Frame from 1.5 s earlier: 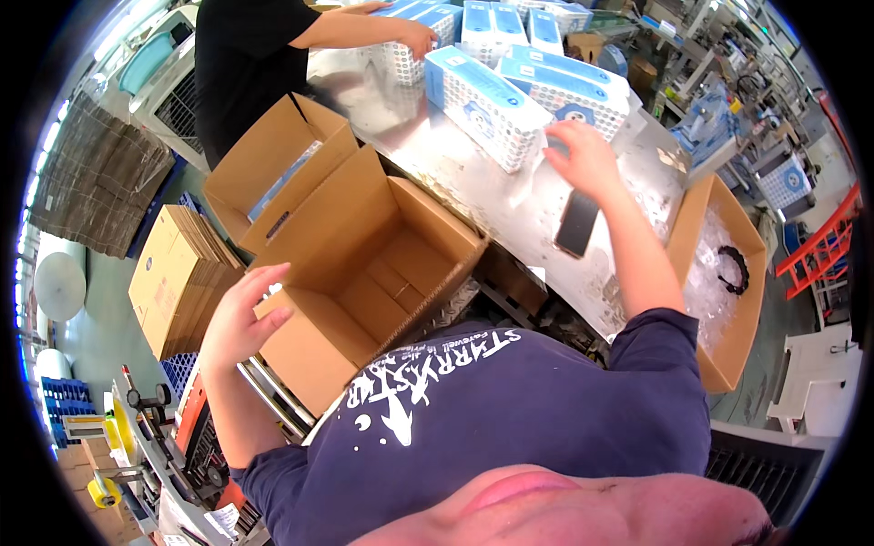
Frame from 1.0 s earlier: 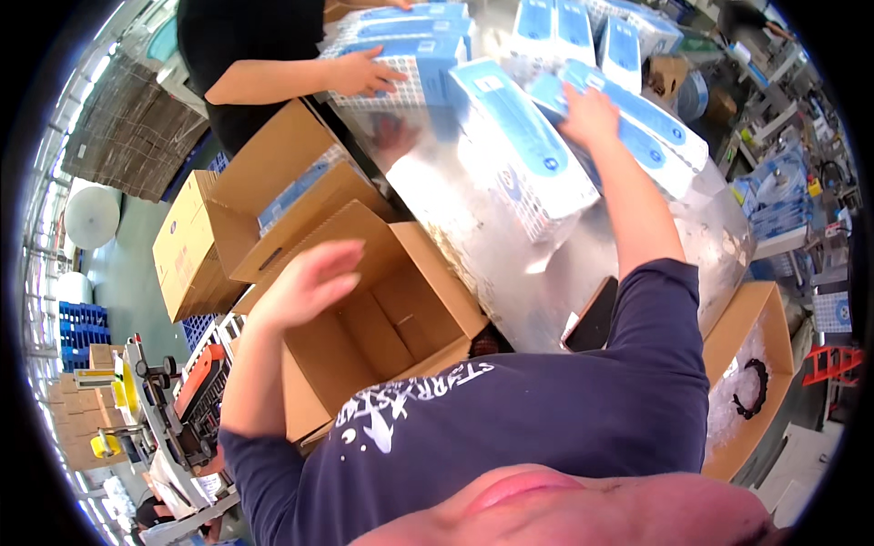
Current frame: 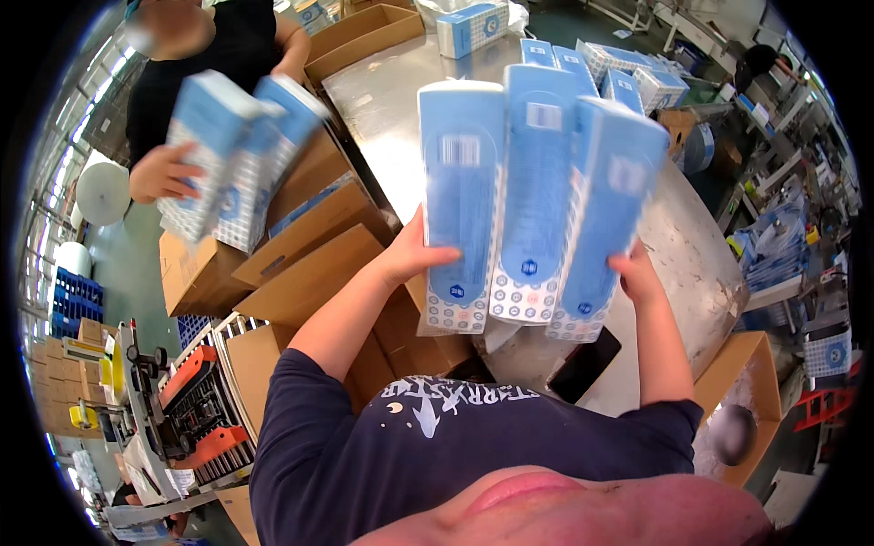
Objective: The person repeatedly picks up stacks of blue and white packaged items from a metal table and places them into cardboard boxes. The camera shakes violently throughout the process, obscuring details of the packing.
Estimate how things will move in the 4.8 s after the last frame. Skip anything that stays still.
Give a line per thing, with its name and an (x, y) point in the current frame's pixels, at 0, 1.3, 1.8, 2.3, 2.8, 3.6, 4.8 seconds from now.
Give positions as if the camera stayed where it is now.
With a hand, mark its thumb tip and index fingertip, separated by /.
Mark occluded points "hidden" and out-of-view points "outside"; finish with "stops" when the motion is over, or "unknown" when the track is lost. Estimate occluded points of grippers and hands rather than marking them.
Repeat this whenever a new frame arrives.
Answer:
three blue and white packs: (533, 205) (365, 359) (354, 356) (363, 357) (351, 340) (389, 348) (389, 348)
left hand: (458, 252)/(458, 202) (362, 369)/(360, 343) (347, 410)/(352, 384) (408, 379)/(414, 338) (395, 348)/(391, 313) (348, 376)/(354, 339) (386, 263)/(393, 247)
right hand: (605, 259)/(599, 224) (700, 403)/(684, 401) (679, 445)/(666, 445) (679, 437)/(669, 440) (669, 434)/(662, 440) (690, 452)/(687, 459) (416, 320)/(406, 292)

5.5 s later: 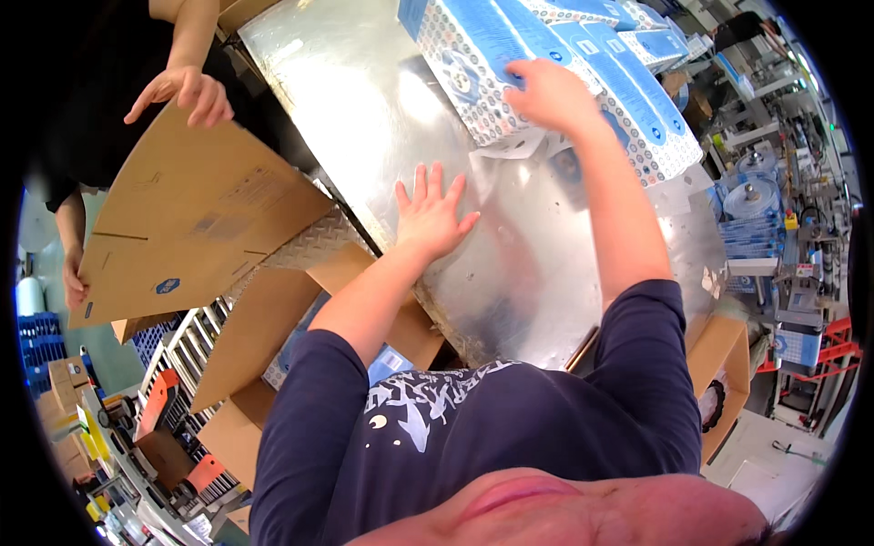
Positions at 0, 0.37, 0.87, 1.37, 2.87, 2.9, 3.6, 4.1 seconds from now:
brown cardboard box: (294, 348) (294, 348) (294, 348) (294, 348) (294, 348) (294, 348) (294, 348) (293, 429)
three blue and white packs: (512, 66) (531, 66) (529, 93) (535, 222) (308, 413) (310, 412) (330, 379) (308, 402)
left hand: (472, 212)/(458, 173) (474, 212)/(460, 174) (451, 191)/(437, 168) (387, 204)/(392, 208) (286, 418)/(250, 377) (288, 417)/(252, 374) (272, 397)/(232, 378) (277, 485)/(253, 453)
right hand: (508, 77)/(512, 54) (548, 101)/(560, 72) (563, 89)/(576, 54) (611, 275)/(613, 220) (371, 368)/(362, 348) (373, 377)/(365, 352) (401, 358)/(402, 296) (401, 349)/(386, 316)

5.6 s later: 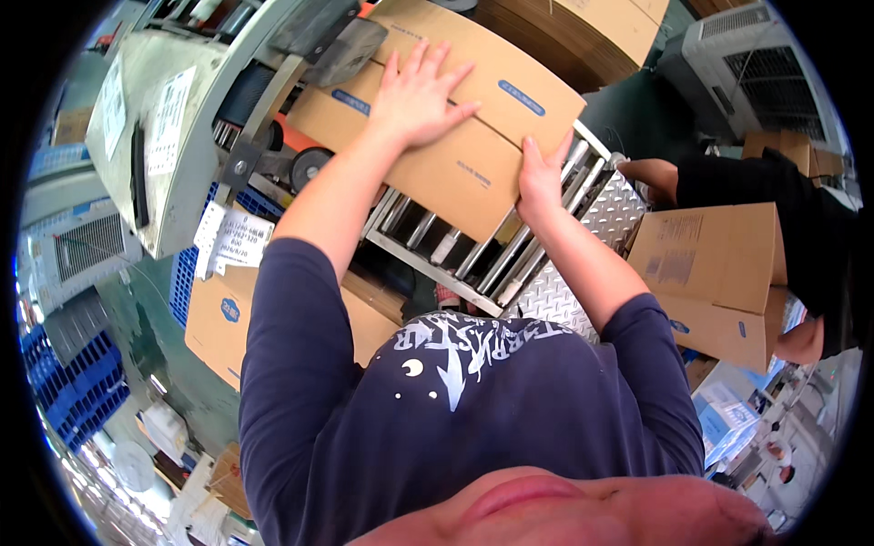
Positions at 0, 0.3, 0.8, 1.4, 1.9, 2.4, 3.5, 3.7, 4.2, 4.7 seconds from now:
brown cardboard box: (440, 120) (398, 83) (381, 123) (381, 123) hidden hidden hidden hidden hidden hidden
brown cardboard box: (235, 321) (235, 321) (235, 321) (258, 437) (587, 471) (625, 452) (596, 379) (620, 396) (602, 422) (607, 379)
left hand: (473, 105)/(467, 62) (445, 135)/(435, 94) (389, 339)/(397, 308) (382, 518)/(392, 515) outside (668, 410)/(658, 385) (569, 385)/(569, 343) (531, 348)/(537, 340) (567, 467)/(592, 438) (537, 358)/(562, 318)
right hand: (524, 144)/(564, 130) (491, 105)/(496, 98) (546, 371)/(548, 360) (571, 417)/(571, 403) (645, 516)/(658, 518) (641, 490)/(648, 496) (611, 458)/(639, 443) (659, 443)/(674, 427) (649, 477)/(668, 446) (639, 446)/(648, 442)

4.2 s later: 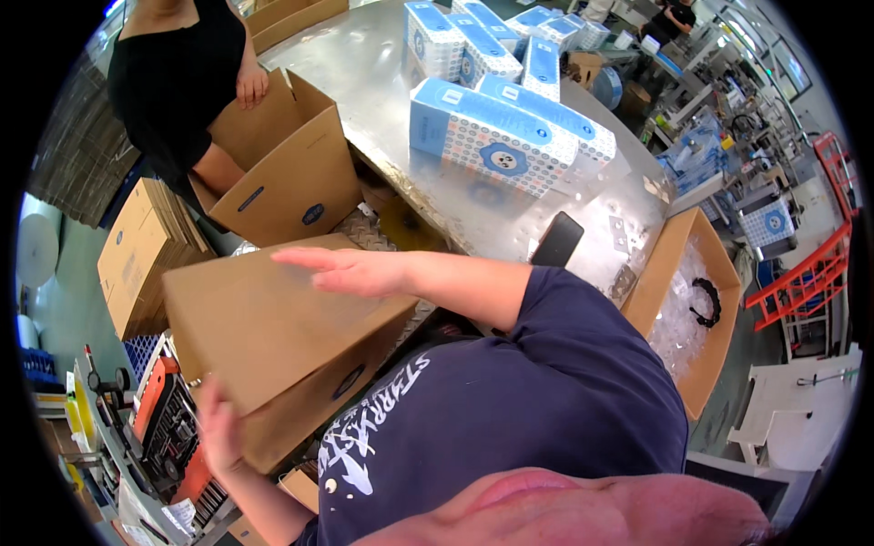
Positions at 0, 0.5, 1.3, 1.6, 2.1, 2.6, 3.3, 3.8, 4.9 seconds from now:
brown cardboard box: (287, 341) (351, 288) (337, 289) stops
three blue and white packs: (512, 130) (512, 130) (510, 129) (502, 144) (505, 99) (393, 93) (365, 312) (368, 303) (368, 303)
left hand: (231, 416)/(226, 385) (304, 372)/(265, 350) (450, 151)/(416, 142) (448, 146)/(432, 143) (442, 179)/(440, 152) (296, 216)/(283, 172) (323, 296)/(310, 276) (306, 324)/(302, 298) (375, 234)/(385, 194)
right hand: (317, 276)/(294, 250) (453, 220)/(444, 208) (530, 99)/(540, 79) (524, 125)/(521, 99) (569, 161)/(562, 123) (506, 220)/(495, 198) (673, 269)/(673, 273) (627, 304)/(628, 305) (400, 242)/(398, 243)

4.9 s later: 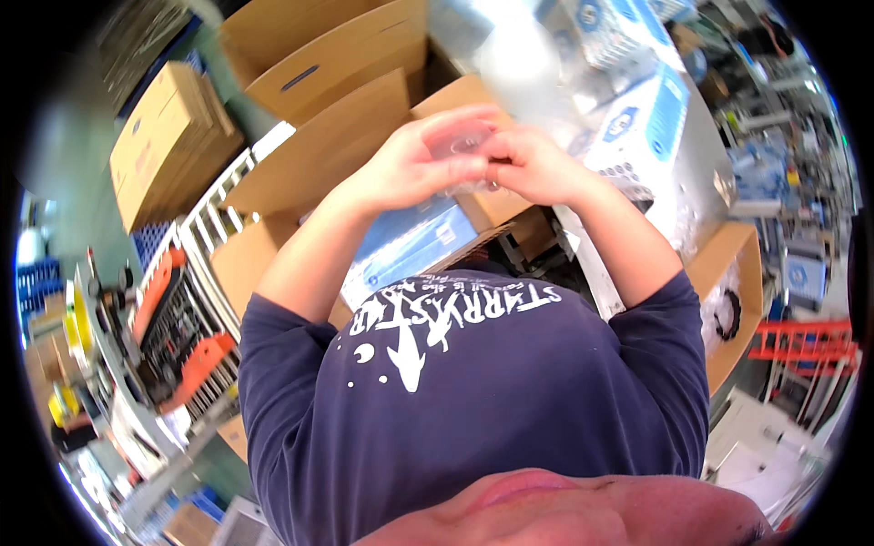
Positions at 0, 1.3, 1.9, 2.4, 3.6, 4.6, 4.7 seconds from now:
three blue and white packs: (631, 102) (631, 102) (635, 83) (563, 85) (579, 71) (387, 151) (369, 219)
left hand: (468, 159)/(481, 110) (484, 48)/(497, 32) (675, 125)/(684, 109) (547, 127)/(550, 112) (541, 74)/(517, 46) (198, 165)/(217, 114) (284, 203)/(286, 175)
right hand: (485, 170)/(482, 170) (728, 287)/(742, 283) (725, 172)/(738, 160) (698, 129)/(705, 118) (643, 84)/(649, 56) (568, 279)/(536, 256) (572, 267)/(539, 252)

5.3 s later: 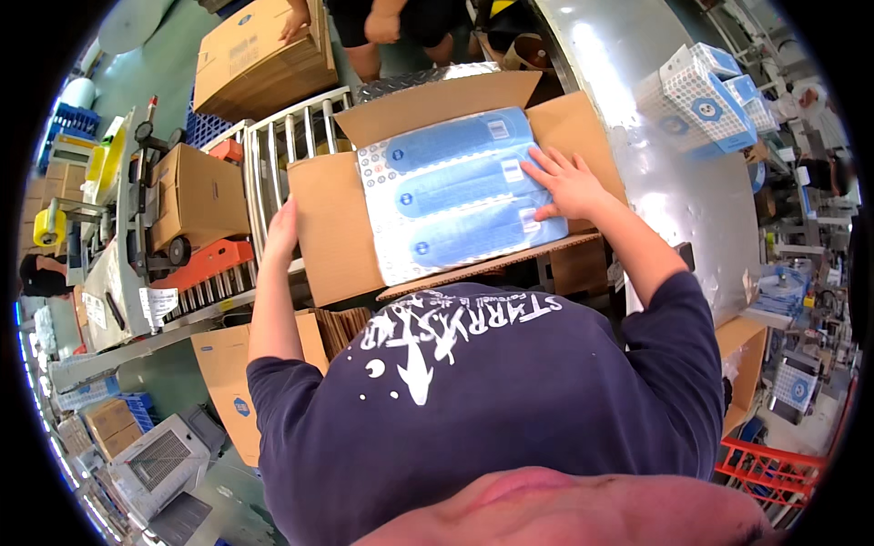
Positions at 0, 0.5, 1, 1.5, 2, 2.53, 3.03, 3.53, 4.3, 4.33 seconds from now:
brown cardboard box: (444, 191) (472, 180) (450, 185) (273, 160) (173, 196) (171, 231) (171, 231) hidden hidden hidden
brown cardboard box: (235, 385) (235, 385) (235, 385) (235, 385) (235, 385) (234, 384) (265, 433) (424, 424) (422, 197) (424, 194)
left hand: (320, 193)/(316, 186) (439, 308)/(448, 255) (402, 194)/(373, 167) (276, 137)/(256, 124) (207, 172)/(189, 167) (335, 333)/(312, 308) (281, 379)/(273, 373) unknown
right hand: (543, 219)/(532, 163) (531, 183)/(511, 152) (521, 141)/(527, 134) (368, 136)/(380, 114) (239, 138)/(242, 121) (366, 222)/(361, 213) (457, 220)/(452, 211) (609, 255)/(574, 206) (592, 193)/(592, 161) (592, 196)/(590, 165)

